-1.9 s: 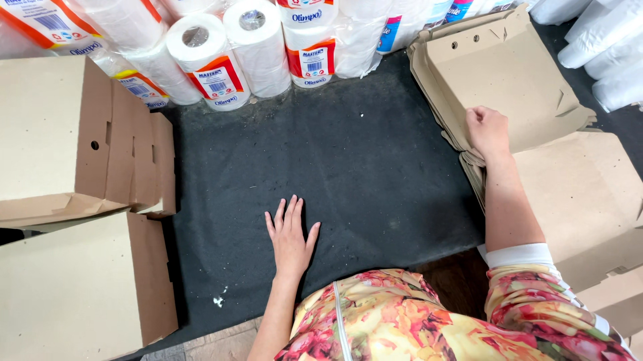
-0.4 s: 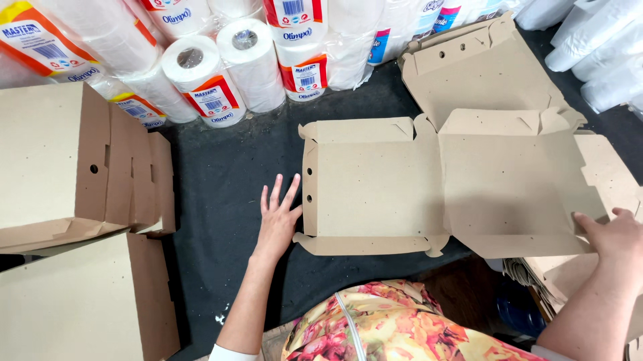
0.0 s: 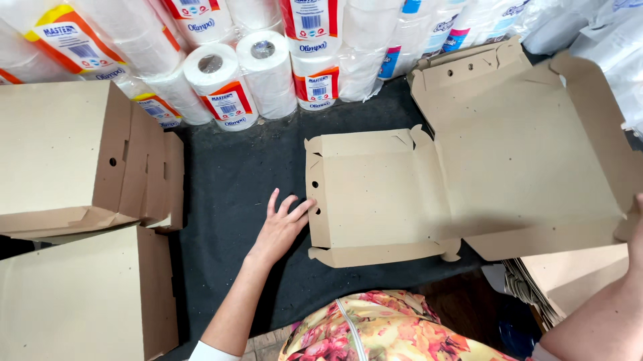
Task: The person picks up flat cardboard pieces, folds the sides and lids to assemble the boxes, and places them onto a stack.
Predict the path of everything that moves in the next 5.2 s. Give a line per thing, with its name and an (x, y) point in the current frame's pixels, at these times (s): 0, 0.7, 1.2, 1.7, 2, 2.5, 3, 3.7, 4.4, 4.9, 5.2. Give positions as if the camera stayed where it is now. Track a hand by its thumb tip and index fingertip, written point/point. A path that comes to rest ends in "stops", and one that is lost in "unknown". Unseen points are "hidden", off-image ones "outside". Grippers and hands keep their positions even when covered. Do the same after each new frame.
brown cardboard pizza box: (447, 191) (292, 133) (297, 116) (302, 120) (300, 120) (299, 120) (297, 118) (298, 119) (303, 122) (328, 148) (345, 160)
left hand: (303, 223)/(313, 214) (322, 253)/(311, 230) (346, 237)/(338, 219) (331, 229)/(326, 214) (331, 225)/(326, 212) (330, 224)/(325, 211) (314, 233)/(323, 221) (275, 223)/(275, 224) (291, 228)/(296, 219) (301, 257)/(298, 255) (340, 273)/(342, 249)
right hand: (623, 214)/(629, 209) (350, 30)/(347, 32) (405, 119)/(395, 118) (392, 201)/(389, 192) (384, 194)/(386, 193) (363, 196)/(366, 196) (359, 201)/(367, 187) (355, 202)/(359, 194) (350, 220)/(357, 212) (369, 143)/(380, 147) (410, 173)/(403, 192)

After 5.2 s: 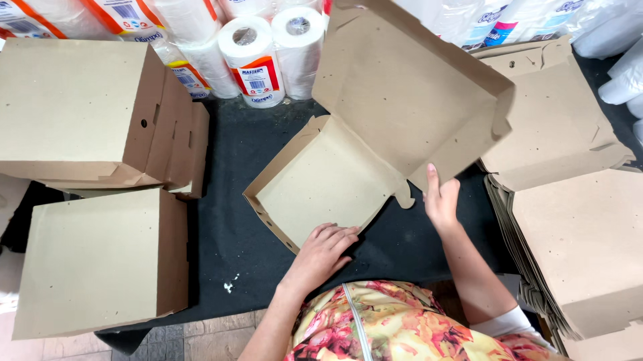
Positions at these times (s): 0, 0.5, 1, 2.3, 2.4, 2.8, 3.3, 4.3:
brown cardboard pizza box: (367, 148) (390, 147) (381, 141) (372, 138) (372, 138) (365, 146) (315, 163) (315, 162)
left hand: (350, 259)/(354, 236) (322, 209)/(322, 202) (325, 204)/(320, 196) (324, 205)/(321, 197) (324, 205)/(320, 197) (314, 216)/(311, 207) (265, 230)/(263, 225) (348, 213)/(351, 202)
right hand: (431, 169)/(421, 187) (437, 193)/(424, 191) (391, 200)/(396, 179) (369, 193)/(375, 187) (366, 187)/(371, 183) (372, 202)/(375, 200) (418, 200)/(431, 178) (448, 194)/(447, 192)

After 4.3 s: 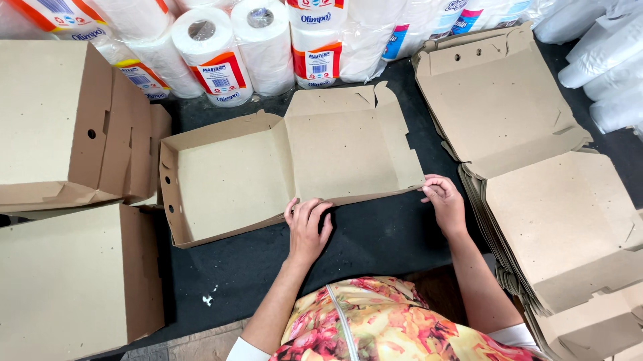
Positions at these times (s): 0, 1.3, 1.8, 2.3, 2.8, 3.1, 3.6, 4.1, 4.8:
brown cardboard pizza box: (291, 162) (289, 160) (308, 163) (305, 158) (304, 113) (269, 112) (264, 154) (261, 155) (264, 146)
left hand: (328, 213)/(331, 202) (333, 220)/(330, 206) (299, 179)/(299, 178) (320, 47)/(326, 55) (141, 2)/outside (78, 121)/(131, 71) (148, 243)/(158, 193) (159, 260)/(168, 213) (282, 194)/(279, 186)
right hand: (426, 186)/(426, 184) (415, 178)/(423, 172) (431, 174)/(441, 159) (434, 177)/(448, 141) (429, 172)/(427, 158) (342, 208)/(331, 209) (344, 206)/(332, 208) (352, 201)/(352, 198) (356, 174)/(361, 173)

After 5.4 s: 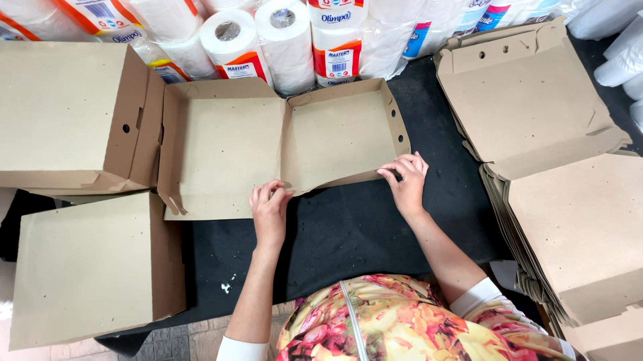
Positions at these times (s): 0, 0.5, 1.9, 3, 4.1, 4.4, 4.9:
brown cardboard pizza box: (284, 143) (288, 141) (364, 134) (361, 131) (326, 152) (345, 136) (341, 148)
left hand: (291, 194)/(290, 197) (301, 188)/(298, 190) (313, 204)/(317, 197) (256, 202)/(255, 203) (232, 160)/(192, 146) (292, 152)/(264, 92) (301, 194)/(252, 157)
right hand: (376, 170)/(381, 170) (375, 172)/(380, 172) (374, 200)/(373, 198) (344, 181)/(340, 179) (420, 160)/(419, 149) (441, 163)/(461, 148) (418, 170)/(405, 168)

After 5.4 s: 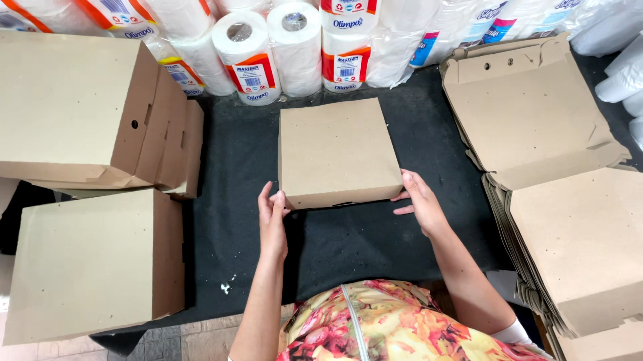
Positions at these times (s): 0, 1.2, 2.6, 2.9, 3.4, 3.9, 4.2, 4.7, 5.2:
brown cardboard pizza box: (338, 150) (339, 148) (336, 147) (336, 147) (332, 147) (309, 150) (216, 102) (23, 94) (32, 84)
left hand: (280, 194)/(268, 184) (286, 198)/(287, 192) (285, 191)/(289, 196) (292, 196)/(290, 200) (297, 205)/(285, 198) (272, 201)/(243, 181) (199, 188)/(131, 165) (73, 135)/outside (83, 125)/(5, 170)
right hand: (408, 174)/(399, 172) (402, 175)/(394, 177) (402, 169)/(396, 181) (401, 170)/(398, 180) (388, 179)/(393, 174) (384, 184)/(381, 169) (393, 182)/(378, 165) (409, 177)/(397, 169) (409, 180)/(398, 170)

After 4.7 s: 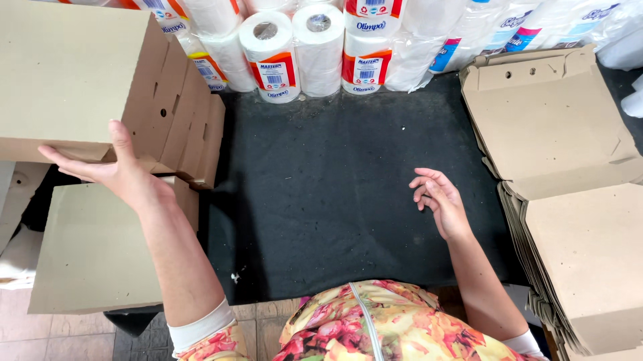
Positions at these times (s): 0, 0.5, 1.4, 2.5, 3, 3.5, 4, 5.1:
brown cardboard pizza box: (70, 80) (79, 71) (113, 75) stops
brown cardboard pizza box: (577, 187) (577, 187) (586, 185) (584, 181) (517, 201) (513, 206) (460, 122) (365, 101)
left hand: (112, 121)/(42, 149) (121, 112)/(48, 150) (335, 210)/(324, 186) (335, 209)/(322, 186) (349, 163)/(349, 145) (360, 170)/(366, 163) (326, 218)/(335, 204) (359, 230)/(366, 226)
right hand: (428, 181)/(416, 172) (427, 184)/(417, 174) (489, 159)/(502, 150) (567, 153)/(560, 143) (512, 229)/(502, 221) (629, 276)/outside outside (449, 203)/(430, 188)

